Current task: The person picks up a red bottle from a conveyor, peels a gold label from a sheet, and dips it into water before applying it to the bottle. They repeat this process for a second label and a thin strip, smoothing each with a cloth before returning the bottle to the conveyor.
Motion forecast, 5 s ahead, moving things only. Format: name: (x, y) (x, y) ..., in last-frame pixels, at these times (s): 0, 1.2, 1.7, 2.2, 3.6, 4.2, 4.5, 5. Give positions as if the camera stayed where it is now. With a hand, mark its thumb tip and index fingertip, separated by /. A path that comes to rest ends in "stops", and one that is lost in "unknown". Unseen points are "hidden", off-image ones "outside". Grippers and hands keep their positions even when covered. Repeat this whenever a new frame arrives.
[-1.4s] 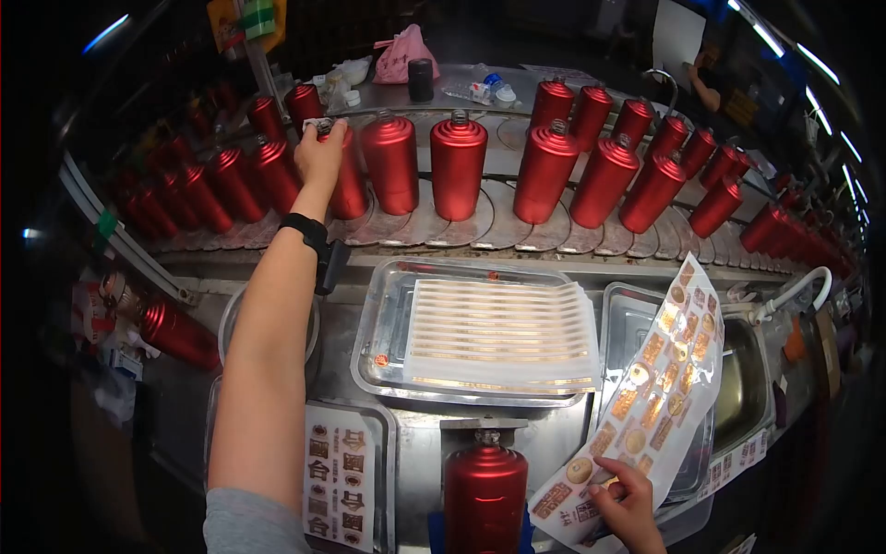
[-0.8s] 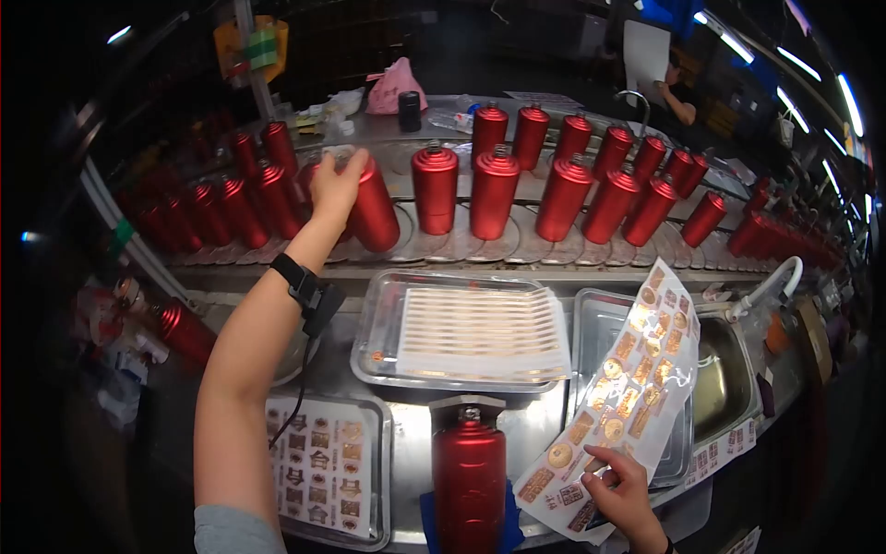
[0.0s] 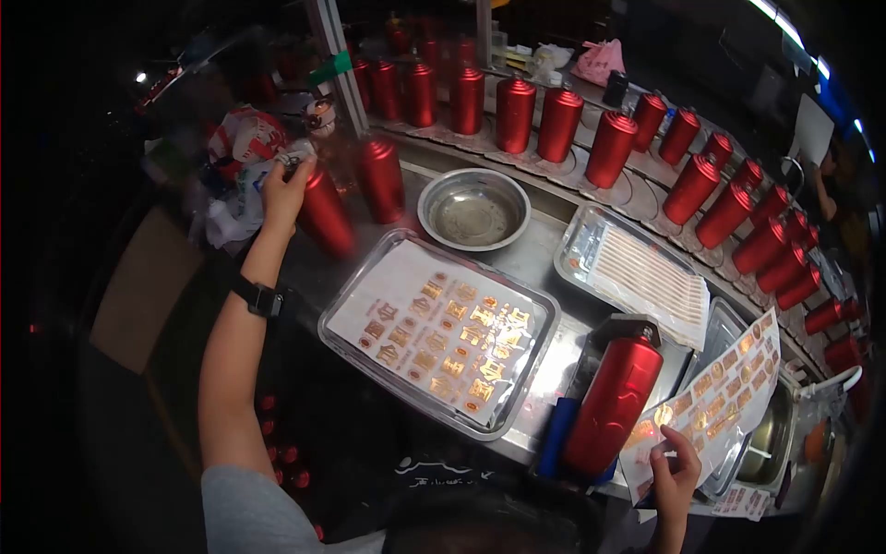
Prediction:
gold Chinese-character label: (379, 323) (379, 323) (387, 267) (489, 329) (610, 395) stops
left hand: (311, 158)/(305, 158) (423, 273)/(393, 236) (391, 232)/(391, 221) (547, 340)/(563, 310) (655, 353)/(666, 328) (650, 347)/(657, 317) (645, 332)/(646, 308) (632, 371)/(614, 329)
right hand: (655, 455)/(663, 431) (662, 459)/(671, 437) (657, 459)/(667, 437) (601, 472)/(650, 408) (631, 402)/(658, 377) (645, 387)/(657, 371) (647, 385)/(658, 368) (647, 374)/(660, 362)

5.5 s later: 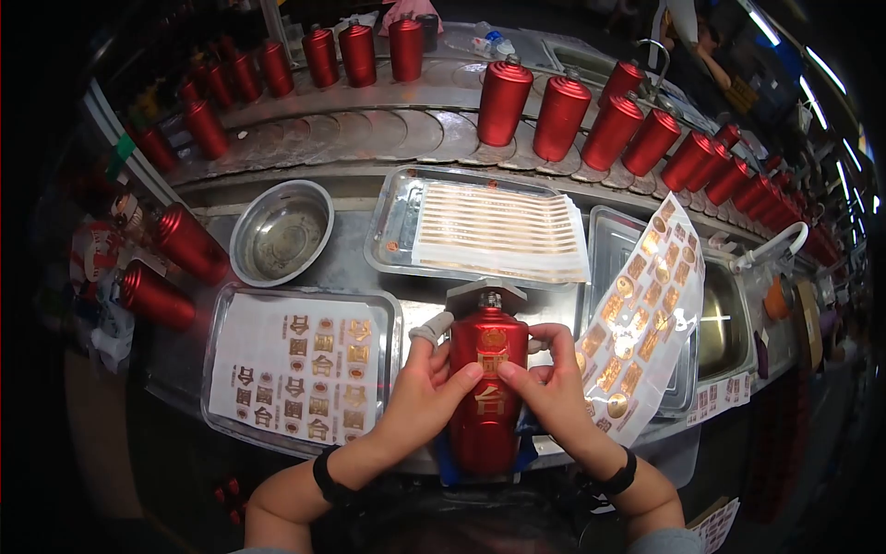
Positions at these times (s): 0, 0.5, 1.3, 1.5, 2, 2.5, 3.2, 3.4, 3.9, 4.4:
left hand: (478, 366)/(450, 317) (483, 355)/(457, 315) (479, 342)/(461, 306) (477, 340)/(463, 308) (479, 348)/(457, 307) (481, 351)/(459, 310) (488, 358)/(460, 309) (487, 353)/(459, 303) (491, 347)/(465, 304) (491, 395)/(460, 338)
right hand: (504, 363)/(530, 333) (505, 347)/(527, 324) (502, 342)/(526, 323) (501, 340)/(526, 323) (499, 355)/(525, 325) (503, 357)/(526, 324) (497, 371)/(528, 326) (503, 359)/(528, 323) (506, 349)/(528, 322) (518, 381)/(524, 356)

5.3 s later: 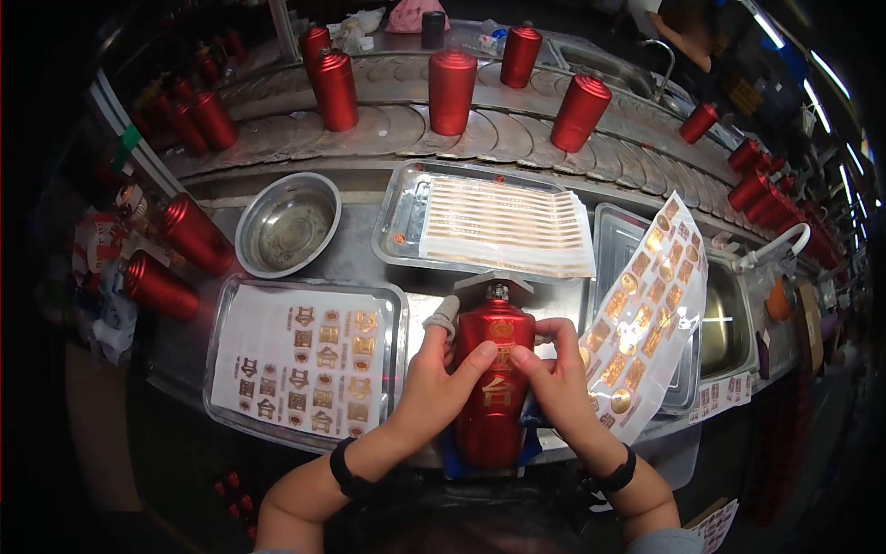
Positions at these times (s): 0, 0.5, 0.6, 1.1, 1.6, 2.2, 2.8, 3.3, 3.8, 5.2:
small dark blue squeegee: (530, 410) (534, 405) (535, 404) (538, 400) (539, 399) (536, 407) (556, 415) (571, 422) (571, 427) (561, 424)
left hand: (487, 348)/(459, 302) (494, 344)/(464, 296) (491, 344)/(463, 299) (491, 340)/(467, 298) (486, 330)/(473, 302) (492, 342)/(466, 296) (500, 545)/(601, 463) (610, 547)/(673, 483) outside/(686, 513) outside/(652, 539)
right hand: (511, 351)/(532, 328) (508, 344)/(533, 325) (512, 344)/(535, 324) (514, 338)/(536, 322) (514, 334)/(539, 326) (517, 342)/(534, 324) (565, 360)/(565, 345) (566, 361)/(559, 350) (568, 365)/(559, 351) (552, 364)/(549, 353)

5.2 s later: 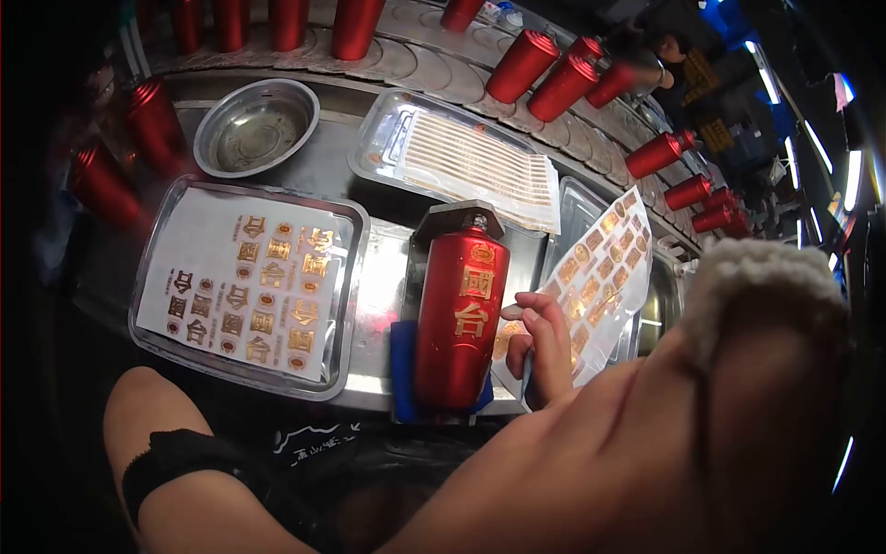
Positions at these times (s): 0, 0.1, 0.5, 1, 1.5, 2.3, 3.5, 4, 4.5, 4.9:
gold Chinese-character label: (475, 291) (475, 291) (475, 291) (475, 291) (475, 291) (479, 301) (476, 301) (477, 303) (468, 303) (467, 307)
left hand: (628, 533)/(683, 461) (620, 536)/(674, 470) (614, 545)/(668, 480) (599, 534)/(649, 471) (586, 529)/(637, 461) (480, 335)/(443, 270) (481, 295)/(443, 245) (473, 291)/(451, 244) (470, 278)/(452, 234) (474, 278)/(457, 236)
right hand: (526, 313)/(519, 303) (526, 314)/(520, 303) (536, 319)/(527, 306) (534, 321)/(522, 312) (534, 326)/(518, 315) (499, 332)/(501, 314) (480, 316)/(504, 295) (491, 294)/(508, 279) stops

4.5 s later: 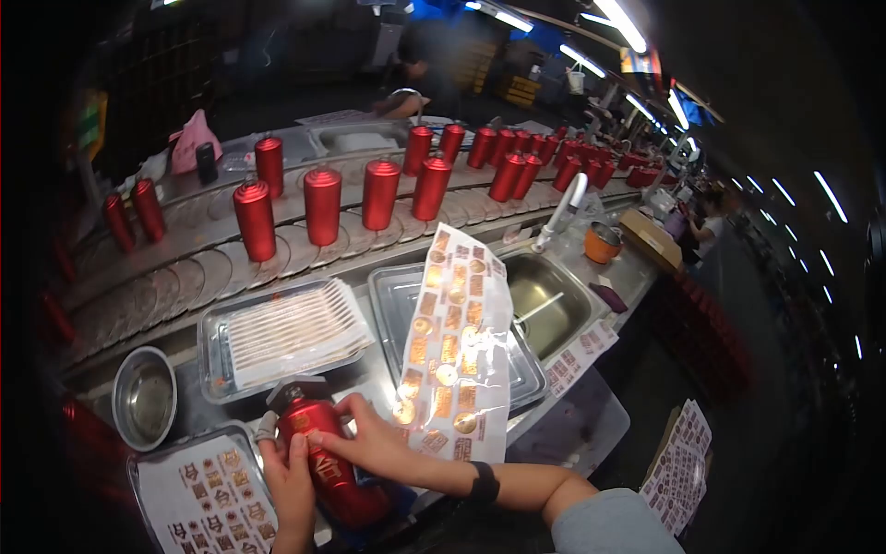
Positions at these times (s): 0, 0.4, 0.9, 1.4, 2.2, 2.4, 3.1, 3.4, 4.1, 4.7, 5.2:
left hand: (294, 434)/(272, 410) (298, 433)/(278, 408) (296, 430)/(280, 407) (304, 438)/(283, 412) (308, 441)/(285, 416) (311, 448)/(279, 419) (321, 470)/(285, 436) stops
right hand: (314, 435)/(340, 409) (317, 439)/(340, 409) (317, 442)/(340, 404) (321, 440)/(341, 406) (336, 441)/(345, 412) (335, 444)/(342, 417) (344, 449)/(344, 424) (338, 444)/(344, 422) (333, 439)/(342, 425) (336, 440)/(342, 421) (337, 449)/(344, 418)

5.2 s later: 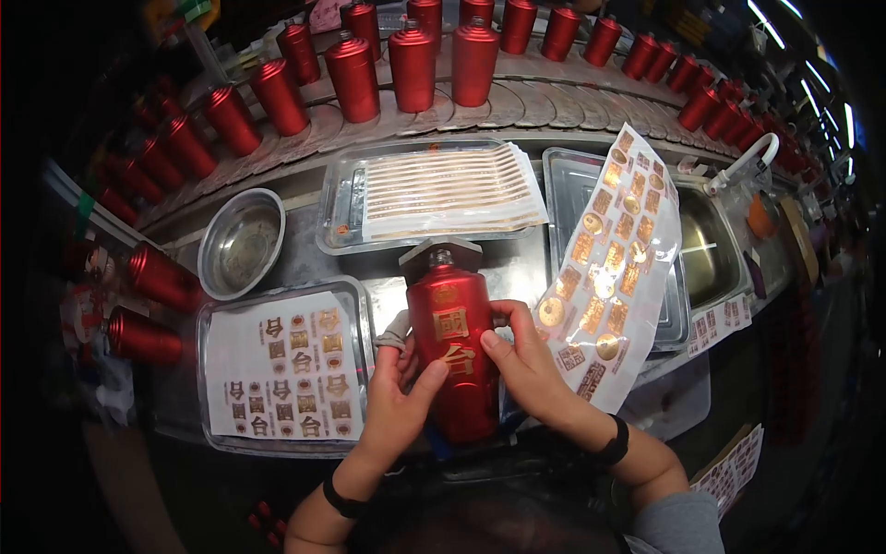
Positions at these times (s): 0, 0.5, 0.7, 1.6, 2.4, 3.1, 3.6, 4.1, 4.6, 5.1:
gold Chinese-character label: (451, 331) (447, 331) (448, 331) (453, 327) (448, 331) (442, 336) (416, 335) stops
small dark blue squeegee: hidden hidden hidden hidden hidden hidden (449, 350) (460, 334) (499, 329) (429, 331)
left hand: (445, 366)/(411, 315) (451, 367)/(413, 316) (453, 364)/(416, 315) (454, 341)/(413, 297) (447, 339)/(407, 293) (436, 332)/(406, 293) (448, 376)/(410, 320) (442, 374)/(412, 325) (442, 310)/(411, 285) (391, 332)/(385, 306)
right hand: (475, 342)/(491, 304) (467, 355)/(489, 309) (469, 350)/(488, 311) (478, 325)/(486, 305) (475, 338)/(490, 303) (473, 306)/(487, 291) (455, 352)/(457, 325) (475, 341)/(460, 323) (488, 337)/(495, 322) (456, 357)/(432, 345)

